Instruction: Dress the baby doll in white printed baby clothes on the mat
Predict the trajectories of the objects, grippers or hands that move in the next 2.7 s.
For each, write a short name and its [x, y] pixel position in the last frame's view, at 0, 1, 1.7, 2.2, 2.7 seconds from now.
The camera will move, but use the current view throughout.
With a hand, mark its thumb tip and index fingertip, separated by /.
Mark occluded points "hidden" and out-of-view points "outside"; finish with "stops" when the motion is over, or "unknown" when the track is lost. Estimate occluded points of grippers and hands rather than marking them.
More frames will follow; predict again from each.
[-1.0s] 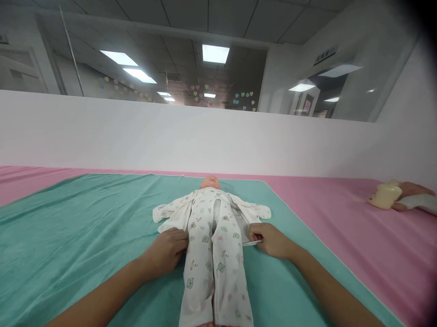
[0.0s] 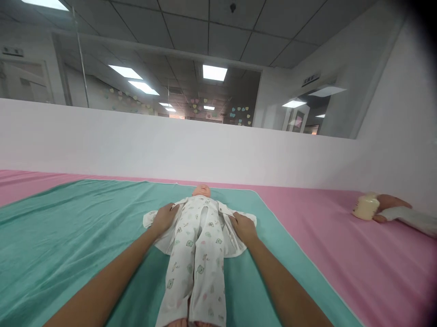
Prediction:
white printed baby shirt: [200, 204] [198, 208] [200, 210] [198, 217] [198, 217]
white printed baby pants: [197, 256] [197, 256] [197, 256] [191, 276] [196, 266]
left hand: [179, 204]/[178, 210] [204, 215]/[209, 209] [203, 217]/[206, 208] [189, 279]/[191, 288] outside
right hand: [231, 216]/[233, 221] [216, 202]/[211, 208] [202, 235]/[197, 231] [202, 260]/[198, 267] [200, 286]/[217, 287]

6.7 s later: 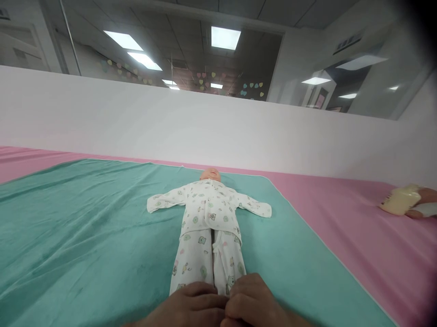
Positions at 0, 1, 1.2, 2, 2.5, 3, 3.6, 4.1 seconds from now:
white printed baby pants: [210, 268] [208, 282] stops
right hand: outside [236, 226]/[238, 222] [228, 216]/[227, 212] [223, 200]/[220, 205] stops

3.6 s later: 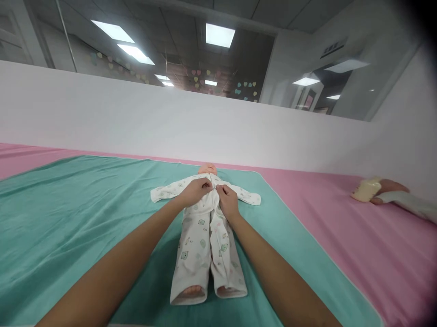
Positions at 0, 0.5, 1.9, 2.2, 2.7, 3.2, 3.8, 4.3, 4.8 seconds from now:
right hand: [219, 186]/[218, 195] [218, 187]/[217, 193] [210, 194]/[212, 192] stops

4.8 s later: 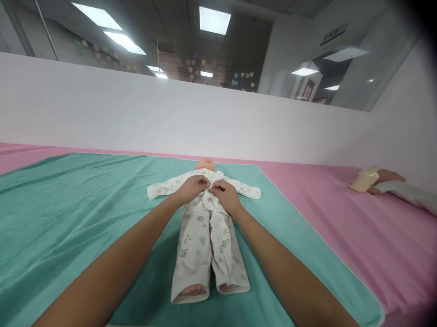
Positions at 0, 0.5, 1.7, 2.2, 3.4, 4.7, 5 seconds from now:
left hand: [211, 185]/[210, 188] [210, 185]/[211, 187] [211, 189]/[210, 187] [210, 188]/[209, 189] [211, 175]/[206, 177] [210, 171]/[209, 171] [209, 171]/[209, 170]
right hand: [212, 189]/[212, 190] [213, 187]/[213, 191] [214, 188]/[213, 189] [215, 186]/[212, 189] [210, 170]/[213, 178] [212, 169]/[212, 174] [212, 172]/[211, 174]

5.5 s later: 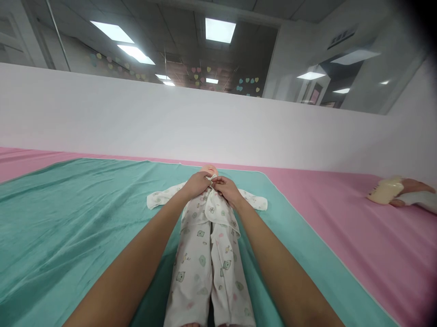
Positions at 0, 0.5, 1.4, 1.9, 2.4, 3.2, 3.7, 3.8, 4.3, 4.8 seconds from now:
right hand: [212, 186]/[212, 182] [213, 183]/[215, 182] [214, 174]/[211, 178] [213, 175]/[211, 180] [215, 176]/[212, 179] [211, 177]/[209, 178] [207, 178]/[204, 184] [211, 176]/[208, 183] [214, 175]/[210, 182] [215, 174]/[212, 183]

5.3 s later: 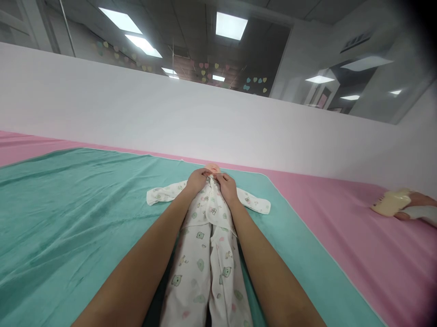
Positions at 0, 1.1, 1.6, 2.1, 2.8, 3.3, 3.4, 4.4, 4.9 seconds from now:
left hand: [205, 177]/[212, 175] [205, 177]/[212, 175] [209, 174]/[214, 173] [208, 178]/[213, 178] [205, 178]/[212, 177] [206, 178]/[212, 178] [206, 178]/[212, 178] [162, 196]/[161, 185] [147, 193]/[146, 191]
right hand: [218, 175]/[214, 178] [216, 178]/[215, 179] [218, 176]/[217, 177] [215, 177]/[213, 178] [214, 178]/[211, 178] [214, 177]/[213, 179] [215, 177]/[214, 179] [257, 208]/[256, 200] [265, 207]/[267, 212]

